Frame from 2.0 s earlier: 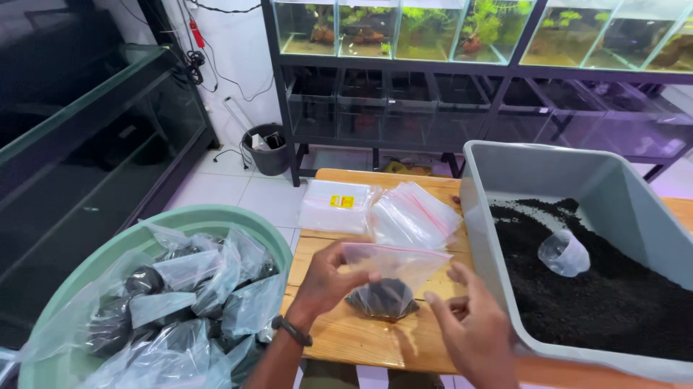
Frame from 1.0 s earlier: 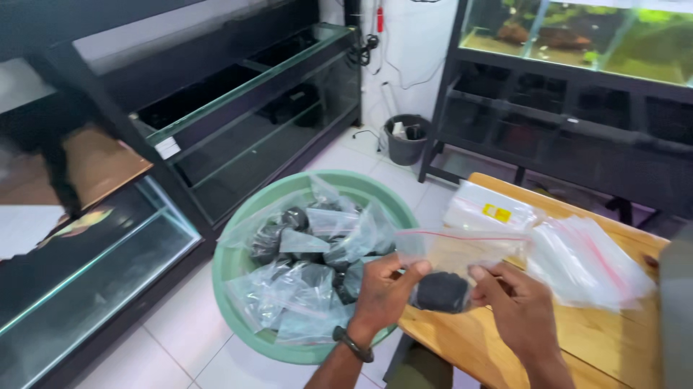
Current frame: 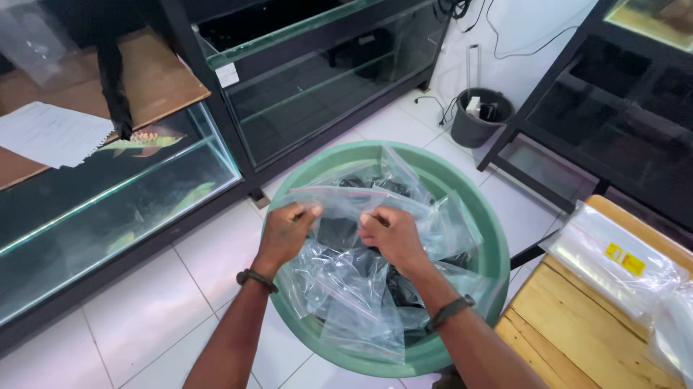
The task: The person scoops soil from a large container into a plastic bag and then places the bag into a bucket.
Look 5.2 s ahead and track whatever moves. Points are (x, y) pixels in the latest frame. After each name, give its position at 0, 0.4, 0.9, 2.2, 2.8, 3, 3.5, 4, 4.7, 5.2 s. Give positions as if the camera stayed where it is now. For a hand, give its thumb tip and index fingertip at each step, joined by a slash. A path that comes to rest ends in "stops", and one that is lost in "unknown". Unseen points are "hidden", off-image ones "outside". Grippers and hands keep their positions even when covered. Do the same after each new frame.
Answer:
clear zip bag filled with black soil: (340, 221) (315, 226) (320, 229) (310, 227) (305, 225) (304, 224) (330, 212) stops
left hand: (325, 210)/(323, 217) (291, 219)/(287, 223) (299, 223)/(294, 213) (344, 244)/(352, 229) (322, 252)/(336, 232) (340, 246)/(340, 236) (380, 243)/(372, 213) (397, 235)/(392, 238) outside outside
right hand: (362, 215)/(362, 222) (333, 229)/(334, 228) (341, 234)/(349, 212) (329, 268)/(330, 258) (335, 293)/(344, 267) (351, 292)/(360, 276) (363, 297)/(373, 282) (400, 281)/(406, 264) (676, 351)/(688, 336) outside

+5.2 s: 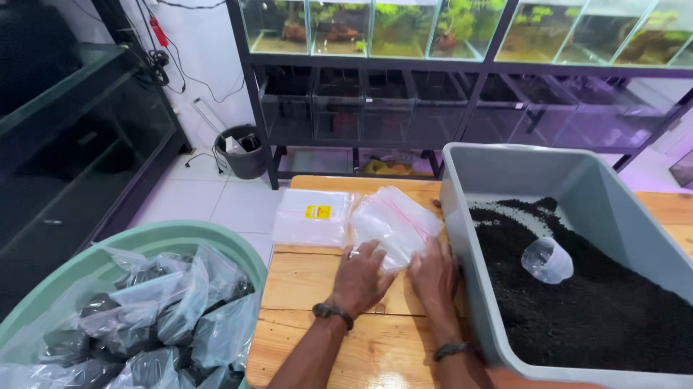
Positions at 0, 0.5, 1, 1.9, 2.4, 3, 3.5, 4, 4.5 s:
clear zip bag with red seal: (392, 227) (393, 231) (385, 245) (330, 223) (344, 256) (325, 272) (325, 273) (327, 272) (346, 252)
left hand: (396, 273)/(387, 253) (393, 262)/(389, 250) (373, 249)/(363, 242) (366, 224)/(365, 237) (381, 256)/(387, 252) (390, 264)/(389, 264) (393, 272)/(388, 272) (384, 261)/(382, 265) (379, 260)/(375, 269)
right hand: (417, 253)/(425, 241) (416, 252)/(416, 247) (391, 277)/(387, 270) (407, 248)/(407, 234) (386, 254)/(385, 248) (392, 251)/(383, 251) (396, 258)/(389, 250) (388, 255)/(385, 251) (410, 250)/(411, 251)

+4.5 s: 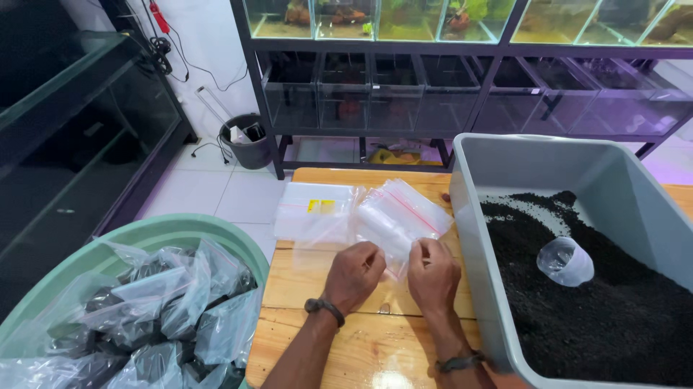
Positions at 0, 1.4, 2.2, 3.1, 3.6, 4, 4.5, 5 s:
clear zip bag with red seal: (349, 244) (486, 198) (529, 193) (537, 214) (533, 208) stops
clear plastic scoop cup: (565, 261) (565, 261) (563, 265) (546, 271) (566, 249) (562, 255) (588, 269) (571, 231)
left hand: (383, 253)/(378, 262) (493, 221)/(473, 213) (523, 214)/(518, 206) (539, 238)/(520, 218) (535, 239)/(512, 209) (534, 240)/(512, 209) (533, 239)/(514, 210) (532, 240)/(514, 215)
right hand: (415, 242)/(417, 244) (554, 203)/(532, 193) (560, 301)/(563, 244) (552, 294)/(541, 258) (569, 260)/(570, 231) (557, 267)/(539, 244) (576, 257)/(546, 250) (582, 214)/(563, 213)

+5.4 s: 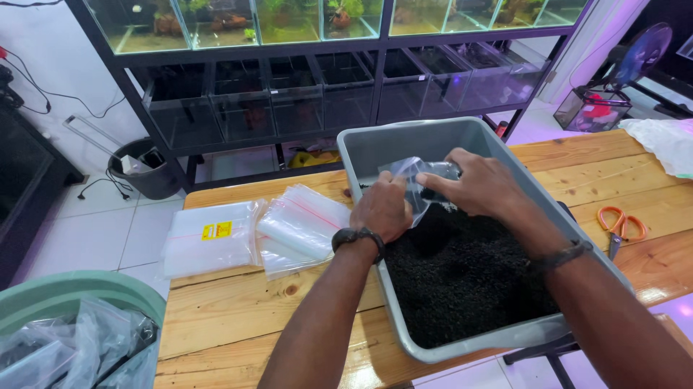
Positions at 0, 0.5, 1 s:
clear plastic scoop cup: (436, 179) (428, 169) (454, 206)
left hand: (402, 201)/(399, 193) (395, 188)/(400, 170) (398, 188)/(405, 167)
right hand: (424, 174)/(446, 167) (410, 166)/(436, 148) (451, 207)/(448, 189)

